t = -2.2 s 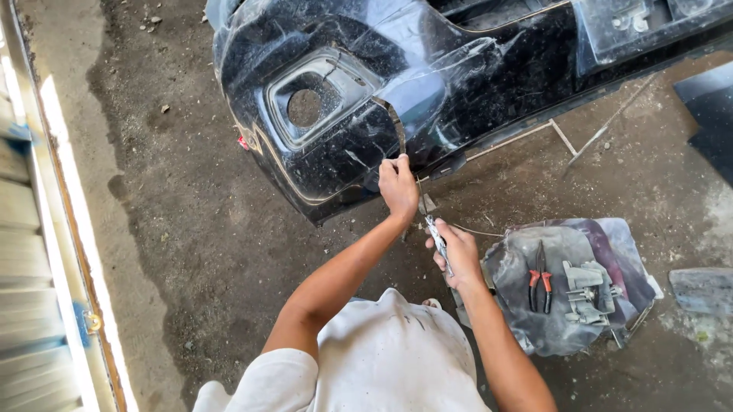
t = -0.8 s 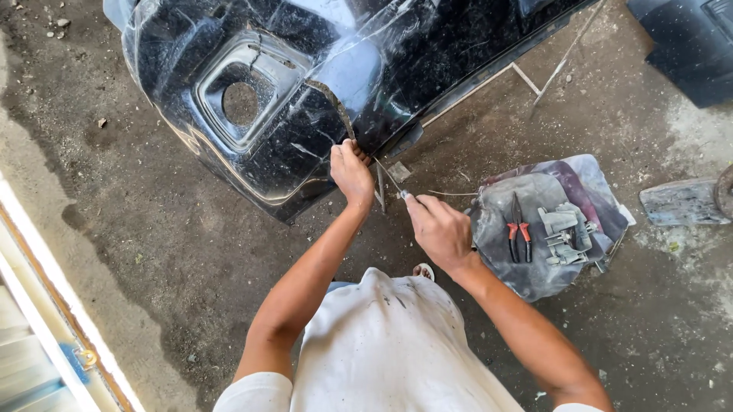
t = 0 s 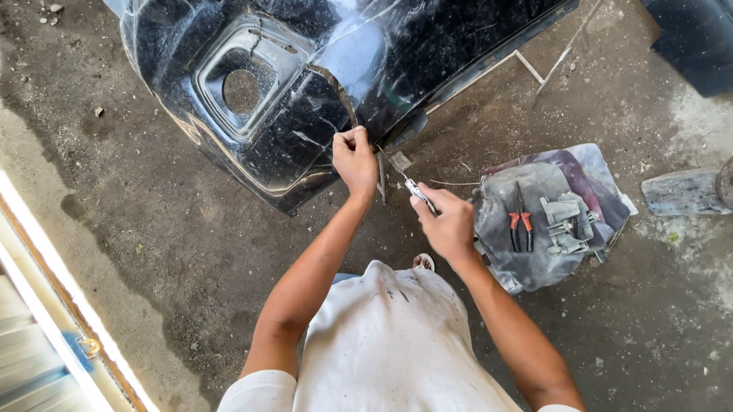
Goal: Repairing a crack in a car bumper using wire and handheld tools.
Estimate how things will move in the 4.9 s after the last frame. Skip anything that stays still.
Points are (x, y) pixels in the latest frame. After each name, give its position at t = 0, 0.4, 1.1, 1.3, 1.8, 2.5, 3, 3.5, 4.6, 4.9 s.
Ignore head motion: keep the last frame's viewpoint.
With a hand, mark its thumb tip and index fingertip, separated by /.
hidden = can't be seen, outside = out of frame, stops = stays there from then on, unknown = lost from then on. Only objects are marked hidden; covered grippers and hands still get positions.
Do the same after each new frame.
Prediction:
cracked black car bumper: (338, 69) (335, 72) (330, 71) (326, 70) (333, 66) (348, 52) (341, 61) (343, 58) (345, 63) (357, 54)
right hand: (413, 200)/(418, 183) (415, 194)/(407, 195) (406, 197)/(407, 182) (425, 179)/(416, 179) (410, 198)/(417, 184) (411, 199)/(409, 187) (414, 198)/(421, 183) (417, 191)/(408, 196) (418, 193)/(408, 183) (421, 191)/(412, 182)

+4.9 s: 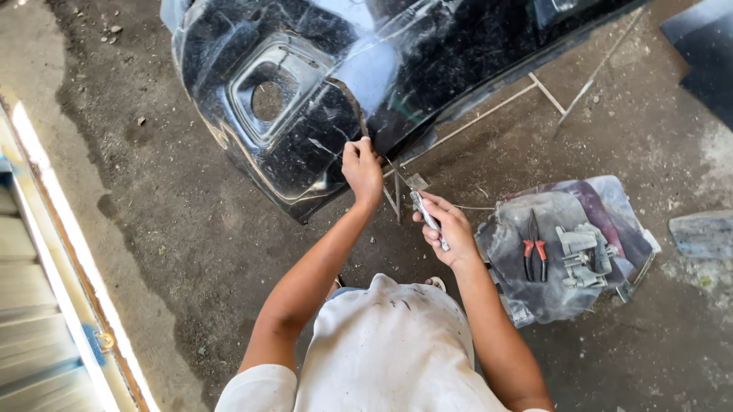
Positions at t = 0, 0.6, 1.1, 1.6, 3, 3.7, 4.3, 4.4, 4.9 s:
screwdriver with a silvery-white handle: (420, 204) (412, 203) (422, 207) (422, 202) (433, 239) (424, 206) (428, 204) (426, 205) (429, 200)
cracked black car bumper: (376, 71) (380, 69) (373, 72) (372, 70) (373, 67) (377, 68) (363, 73) (361, 73) (406, 60)
left hand: (362, 137)/(369, 150) (361, 139)/(371, 144) (367, 140)/(374, 150) (381, 146)/(372, 136) (433, 153)/(395, 133) (380, 134)/(377, 141) (380, 157)/(372, 144) (395, 161)/(376, 143) (400, 157)/(378, 145)
right hand: (428, 203)/(420, 193) (418, 217)/(415, 206) (425, 200)/(421, 199) (422, 213)/(426, 199) (419, 218)/(423, 207) (421, 217)/(427, 206) (424, 215)/(432, 205) (422, 217)/(431, 207) (426, 212)/(433, 202)

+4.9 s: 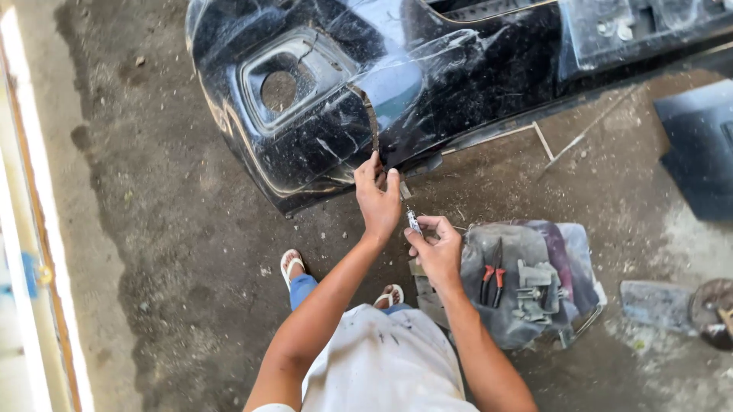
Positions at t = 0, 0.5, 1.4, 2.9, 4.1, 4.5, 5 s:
screwdriver with a silvery-white handle: (412, 220) (421, 245) (419, 224) (418, 216) (421, 214) (416, 223) (417, 214)
cracked black car bumper: (424, 74) (410, 88) (423, 83) (375, 79) stops
left hand: (394, 170)/(376, 152) (408, 154)/(357, 146) (378, 149)/(379, 154) (381, 147)/(383, 144) (383, 141)/(382, 145) (378, 140)/(383, 146) (377, 134)/(379, 147)
right hand: (407, 230)/(416, 222) (414, 232)/(419, 224) (415, 234)/(421, 224) (426, 226)/(420, 217) (419, 233)/(429, 221) (414, 235)/(421, 228) (422, 231)/(422, 215)

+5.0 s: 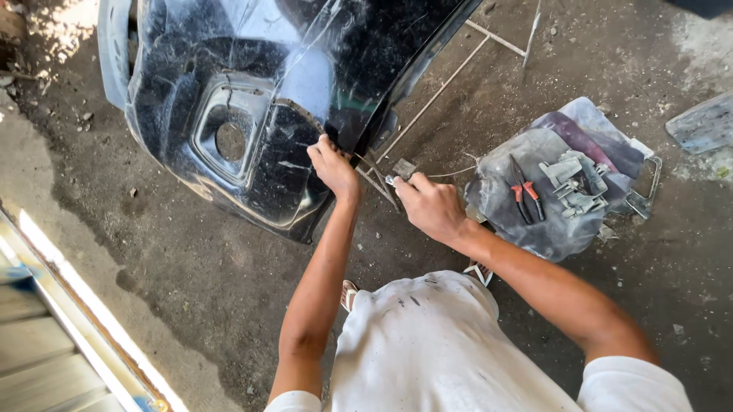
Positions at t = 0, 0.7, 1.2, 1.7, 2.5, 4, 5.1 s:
cracked black car bumper: (292, 89) (288, 91) (290, 84) (283, 91) (282, 94) (283, 96) (277, 97)
left hand: (322, 136)/(332, 146) (318, 137)/(329, 142) (323, 133)/(328, 141) (318, 133)/(326, 139) (317, 130)/(330, 135) stops
right hand: (405, 192)/(396, 179) (405, 191)/(400, 176) (405, 180)/(397, 182) (398, 191)/(388, 175) (397, 189)/(401, 178) (396, 179)/(398, 198) (390, 186)/(395, 171)

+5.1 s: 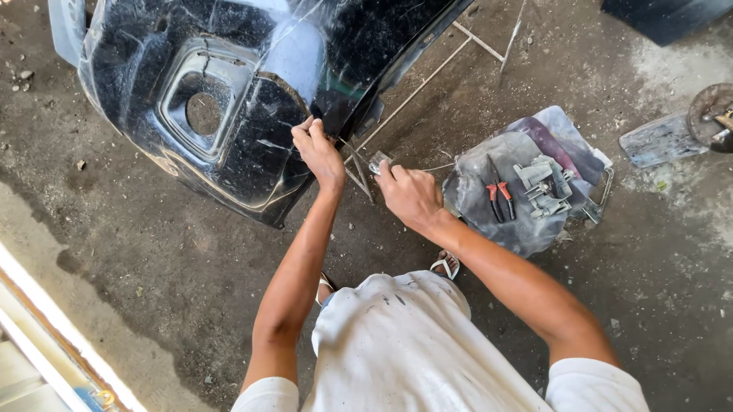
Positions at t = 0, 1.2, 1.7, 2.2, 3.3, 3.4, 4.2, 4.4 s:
screwdriver with a silvery-white handle: (374, 168) (374, 167) (385, 171) (387, 171) (387, 168) (387, 167) (393, 174) (394, 176)
cracked black car bumper: (266, 78) (271, 78) (269, 81) (276, 74) (320, 56) (316, 55) (218, 97) (218, 97)
left hand: (314, 121)/(314, 119) (314, 120)/(314, 120) (311, 121)/(317, 122) (318, 120)/(318, 119) (328, 128)/(329, 117) (328, 135)/(329, 124) (235, 348)/(302, 311) (293, 339)/(340, 322)
right hand: (378, 179)/(384, 163) (381, 183)/(375, 166) (390, 182)/(390, 165) (394, 168)/(385, 161) (393, 170)/(387, 170) (393, 169)/(386, 169) (397, 186)/(396, 174) (397, 186)/(395, 175)

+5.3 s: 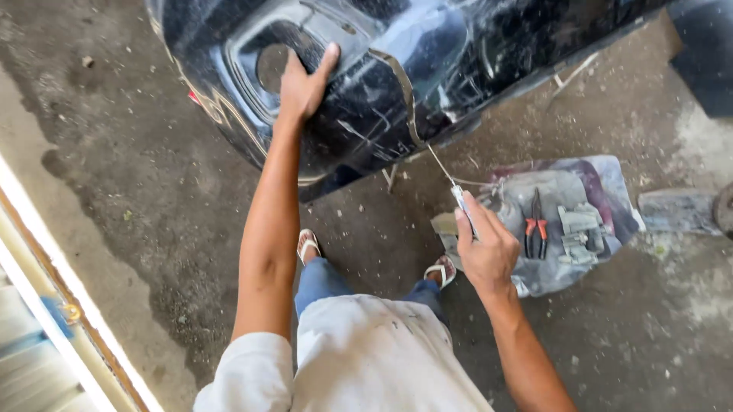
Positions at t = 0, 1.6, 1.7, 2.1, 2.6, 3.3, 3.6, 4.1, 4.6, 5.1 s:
screwdriver with a silvery-white handle: (459, 197) (460, 192) (461, 193) (457, 186) (454, 179) (434, 201) (435, 204) (448, 198) (454, 213) (456, 217)
cracked black car bumper: (395, 63) (376, 61) hidden hidden hidden outside (419, 9) (412, 38) (403, 44) (395, 39)
left hand: (329, 49)/(293, 52) (415, 33)/outside unknown
right hand: (461, 215)/(469, 196) (460, 208)/(469, 191) (462, 206)/(471, 189) (458, 205)/(467, 188) (453, 189)/(462, 177) (443, 206)/(437, 205) (444, 211)/(438, 208) (455, 209)/(450, 202) (450, 211)/(445, 201) (445, 218)/(454, 203)

